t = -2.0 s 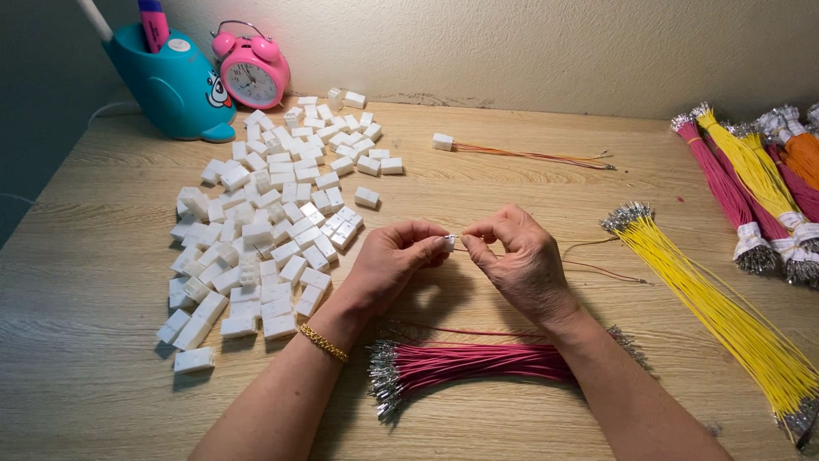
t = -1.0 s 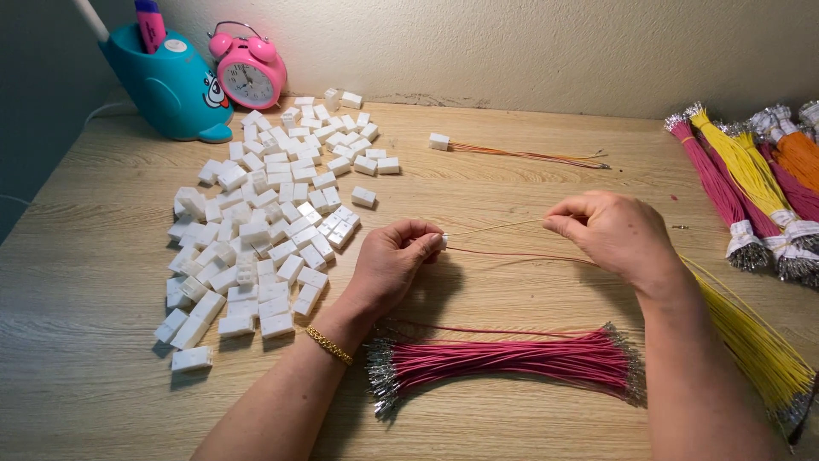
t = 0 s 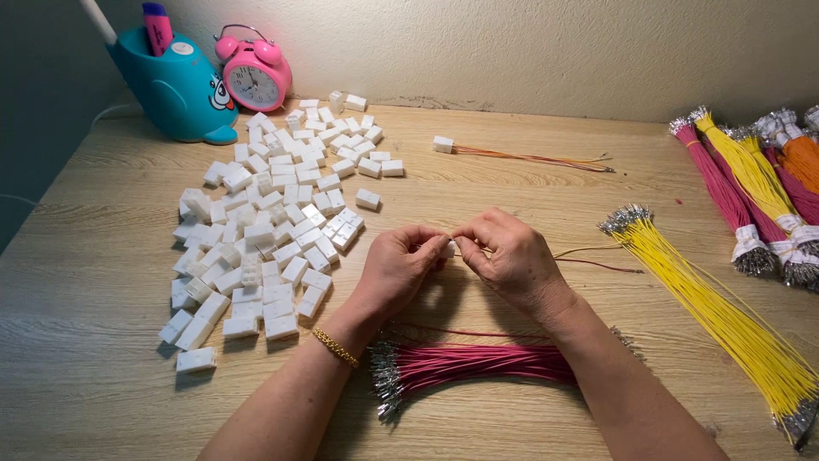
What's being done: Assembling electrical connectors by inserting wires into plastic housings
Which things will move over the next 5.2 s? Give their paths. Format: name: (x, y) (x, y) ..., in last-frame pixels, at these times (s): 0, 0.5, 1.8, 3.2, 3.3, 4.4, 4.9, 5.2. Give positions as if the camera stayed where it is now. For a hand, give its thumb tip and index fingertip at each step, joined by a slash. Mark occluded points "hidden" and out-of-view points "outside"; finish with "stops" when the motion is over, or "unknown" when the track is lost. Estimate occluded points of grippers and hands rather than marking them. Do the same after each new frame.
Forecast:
white connector housing with red wire: (449, 248) (450, 250) (443, 240) (429, 240) (429, 240) (437, 242) stops
yellow wire with metal terminals: (558, 255) (557, 253) (555, 252) (568, 248) (569, 250) (567, 253) (490, 257) (488, 255)
left hand: (448, 240)/(449, 240) (449, 242)/(450, 242) (440, 232)/(442, 232) (416, 237)/(429, 216) (416, 239)/(430, 217) (426, 239)/(436, 218) (431, 235)/(435, 219) (432, 234)/(436, 220)
right hand: (458, 237)/(455, 240) (456, 239)/(461, 244) (460, 238)/(458, 236) (467, 246)/(472, 259) (466, 247)/(474, 262) (466, 251)/(476, 264) (464, 243)/(468, 250) (466, 246)/(468, 251)

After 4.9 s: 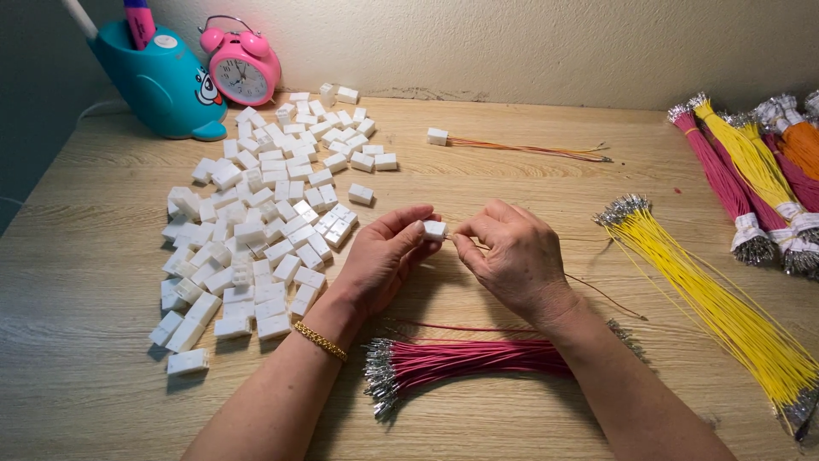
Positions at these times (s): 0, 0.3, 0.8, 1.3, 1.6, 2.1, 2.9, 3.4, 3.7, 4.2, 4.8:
yellow wire with metal terminals: (484, 246) (482, 245) (567, 256) (566, 255) (565, 254) (562, 252) (553, 252) stops

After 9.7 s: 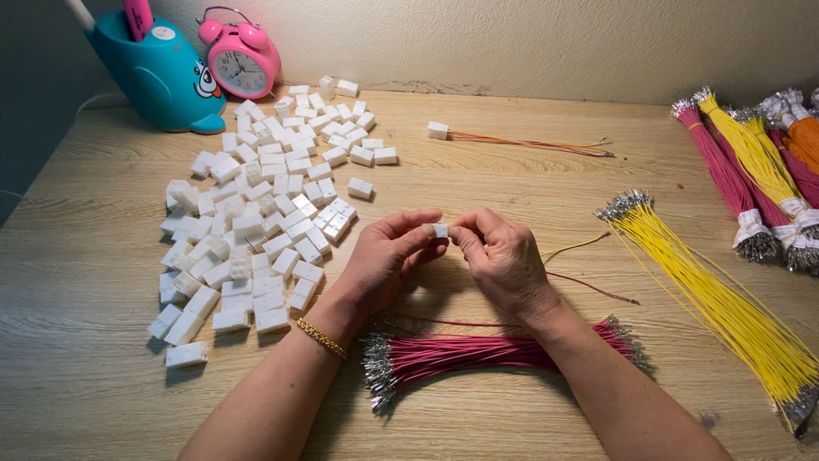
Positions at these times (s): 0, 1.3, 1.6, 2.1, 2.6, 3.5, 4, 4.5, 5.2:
yellow wire with metal terminals: (546, 260) (545, 270) (544, 270) (544, 270) (543, 266) (549, 262) (548, 240) (507, 237) hidden
right hand: (456, 224)/(455, 232) (451, 228)/(450, 238) (451, 228)/(452, 237) (451, 227)/(453, 239) (448, 229)/(449, 239) (460, 216)/(458, 217) (446, 226)/(447, 222) (518, 235)/(514, 236) (620, 229)/(623, 234)

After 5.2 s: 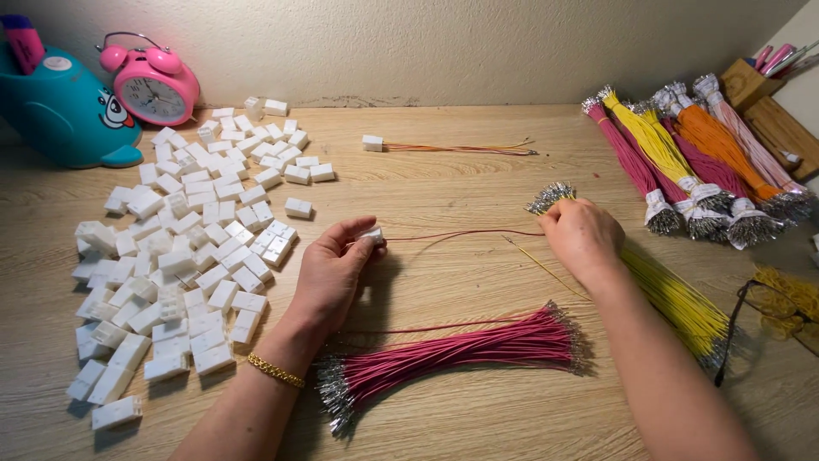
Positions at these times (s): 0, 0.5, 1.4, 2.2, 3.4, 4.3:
yellow wire with metal terminals: hidden (579, 167) (495, 260) (498, 259) (487, 261) (490, 262)
right hand: (546, 218)/(550, 223) (586, 168)/(589, 167) (398, 226)/(402, 227) (405, 230)/(407, 234) (394, 238)/(399, 241) (393, 234)/(396, 235)

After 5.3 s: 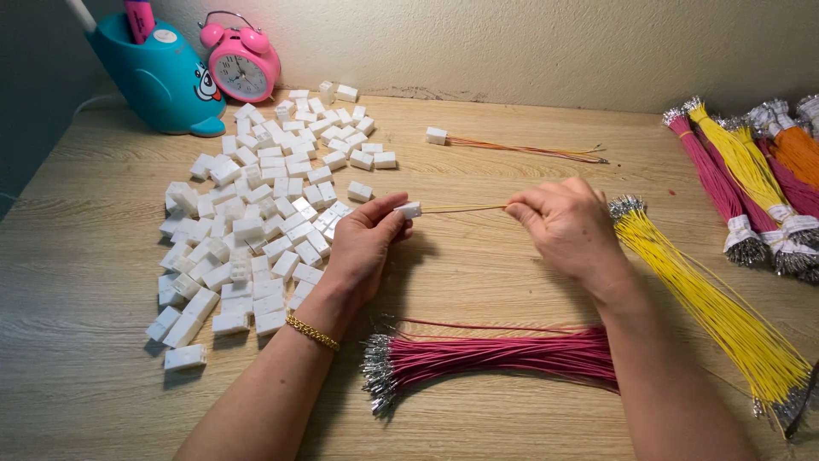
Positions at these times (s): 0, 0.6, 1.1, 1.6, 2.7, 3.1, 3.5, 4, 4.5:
white connector housing with red wire: (409, 210) (417, 190) (423, 168) (425, 169) (425, 175) (425, 175) (427, 178) stops
yellow wire with metal terminals: (503, 206) (535, 182) (483, 169) (463, 171) (546, 191) (545, 189) (545, 190) (548, 195) (555, 197)
white connector with attached yellow and red wires: (436, 136) (436, 136) (436, 136) (431, 139) (428, 160) (429, 163) stops
left hand: (405, 213)/(405, 193) (406, 180)/(408, 174) (416, 160)/(414, 160) (424, 172)/(422, 158) (419, 176)/(417, 162) (418, 177)/(417, 167) (418, 180)/(417, 172) (419, 180)/(409, 168) (421, 186)/(420, 171)
right hand: (511, 201)/(507, 205) (567, 182)/(562, 187) (477, 142)/(476, 127) (450, 147)/(444, 146) (452, 168)/(443, 170) stops

